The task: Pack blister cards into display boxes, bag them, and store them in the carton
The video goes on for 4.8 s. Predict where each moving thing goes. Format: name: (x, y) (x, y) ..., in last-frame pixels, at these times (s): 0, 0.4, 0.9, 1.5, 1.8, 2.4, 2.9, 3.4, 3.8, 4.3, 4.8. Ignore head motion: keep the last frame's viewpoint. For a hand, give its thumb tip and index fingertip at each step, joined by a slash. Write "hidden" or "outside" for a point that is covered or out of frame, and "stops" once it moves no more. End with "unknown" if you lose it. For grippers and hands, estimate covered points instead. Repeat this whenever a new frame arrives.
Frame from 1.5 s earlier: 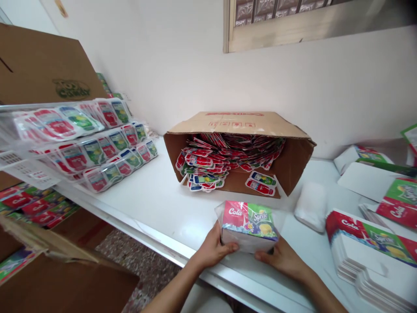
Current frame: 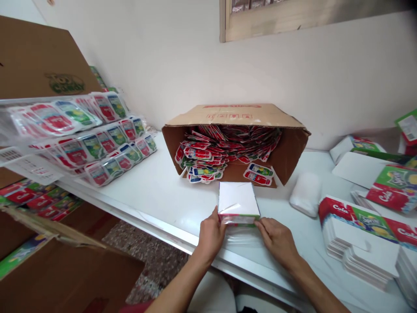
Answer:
closed Cola/Sprite display box: (238, 203) (238, 211) stops
clear plastic bag: (239, 223) (236, 226) (242, 242) (237, 243) (239, 242) (237, 237) (238, 234) (237, 225) (237, 225) (237, 223) (236, 221)
left hand: (224, 218)/(222, 206) (218, 223)/(210, 211) (216, 257)/(211, 257) (213, 274)/(213, 279) (213, 274)/(211, 283) (205, 262)/(206, 275) (212, 255)/(229, 254) (215, 252)/(226, 244) (218, 243)/(227, 230) (213, 242)/(223, 228) (210, 223)/(211, 215)
right hand: (258, 222)/(261, 232) (254, 229)/(259, 232) (276, 270)/(282, 277) (215, 285)/(215, 285) (217, 286)/(218, 294) unknown

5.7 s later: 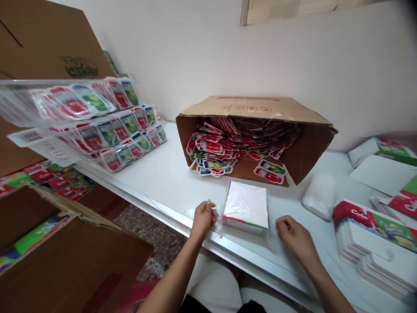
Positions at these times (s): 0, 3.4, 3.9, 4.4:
closed Cola/Sprite display box: (246, 208) outside outside outside
left hand: (211, 197)/(213, 207) outside outside outside

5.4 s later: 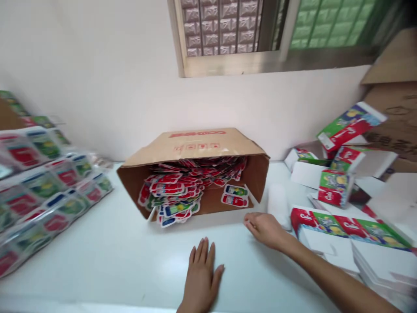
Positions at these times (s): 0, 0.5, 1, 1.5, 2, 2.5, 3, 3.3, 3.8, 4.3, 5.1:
open display box with white lid: (334, 187) (334, 187) (377, 143) (165, 280) (134, 265) stops
bunch of red and green blister cards: (235, 196) (235, 196) (235, 196) (235, 196) (233, 198) (214, 243) (229, 250) (223, 227) (218, 242) (222, 241) (222, 246)
right hand: (247, 221)/(247, 223) (323, 179)/(312, 175) (371, 167)/(374, 168) (212, 309)/(199, 291) (232, 212)/(233, 199) (227, 239)/(223, 248) (235, 176)/(232, 179) (235, 217)/(233, 220) (235, 242)/(224, 234) (232, 175)/(232, 177) (236, 218)/(233, 221)

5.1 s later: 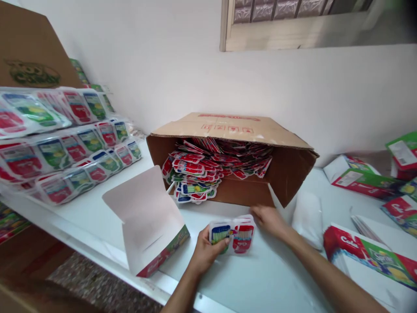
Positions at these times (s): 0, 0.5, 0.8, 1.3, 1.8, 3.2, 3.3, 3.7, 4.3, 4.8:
left hand: (231, 238)/(227, 228) (230, 238)/(229, 228) (233, 240)/(228, 219) (231, 238)/(229, 230) (228, 236)/(224, 223) (232, 243)/(232, 239) (232, 243)/(232, 238) (231, 245)/(232, 237) (232, 246)/(229, 230) (233, 248)/(233, 240)
right hand: (253, 213)/(249, 214) (250, 174)/(250, 173) (245, 207)/(242, 207) (239, 233)/(238, 222) (250, 223)/(249, 225) (242, 186)/(235, 193) (237, 165)/(233, 165) (235, 168)/(236, 169) (249, 223)/(244, 214) (252, 237)/(247, 240)

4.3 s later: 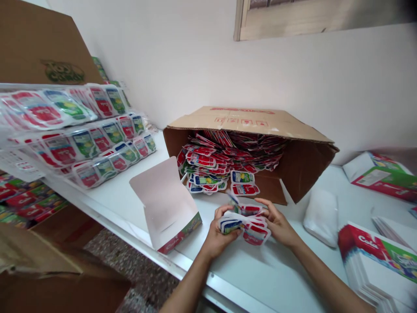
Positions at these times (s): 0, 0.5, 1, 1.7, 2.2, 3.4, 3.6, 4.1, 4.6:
left hand: (243, 233)/(239, 219) (244, 235)/(243, 228) (244, 237)/(240, 224) (243, 236)/(235, 215) (241, 237)/(235, 228) (242, 240)/(235, 228) (243, 239)/(238, 223) (244, 236)/(237, 213) (243, 238)/(236, 219)
right hand: (259, 214)/(254, 205) (262, 227)/(257, 230) (241, 200)/(239, 189) (265, 207)/(251, 231) (237, 156)/(238, 152) (232, 158)/(231, 153) (235, 160)/(234, 156) (261, 211)/(252, 205) (258, 207)/(246, 210)

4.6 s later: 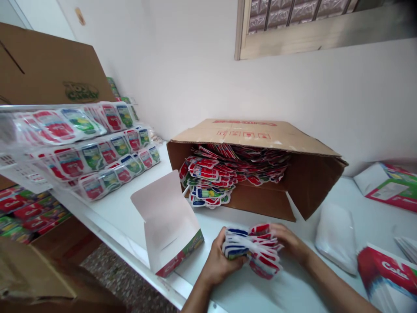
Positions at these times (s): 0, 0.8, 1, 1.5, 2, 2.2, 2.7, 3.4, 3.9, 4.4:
left hand: (249, 261)/(241, 237) (250, 259)/(243, 230) (250, 260)/(241, 228) (252, 272)/(249, 235) (251, 269)/(252, 237) (252, 266)/(250, 237) (250, 268)/(241, 228) (249, 271)/(250, 237) (253, 270)/(249, 235) unknown
right hand: (264, 224)/(252, 227) (269, 203)/(269, 204) (272, 226)/(270, 228) (247, 185)/(246, 188) (252, 182)/(247, 181) (265, 216)/(257, 212) (270, 226)/(262, 239) (245, 171)/(246, 171) (275, 193)/(270, 192) (278, 249)/(267, 247)

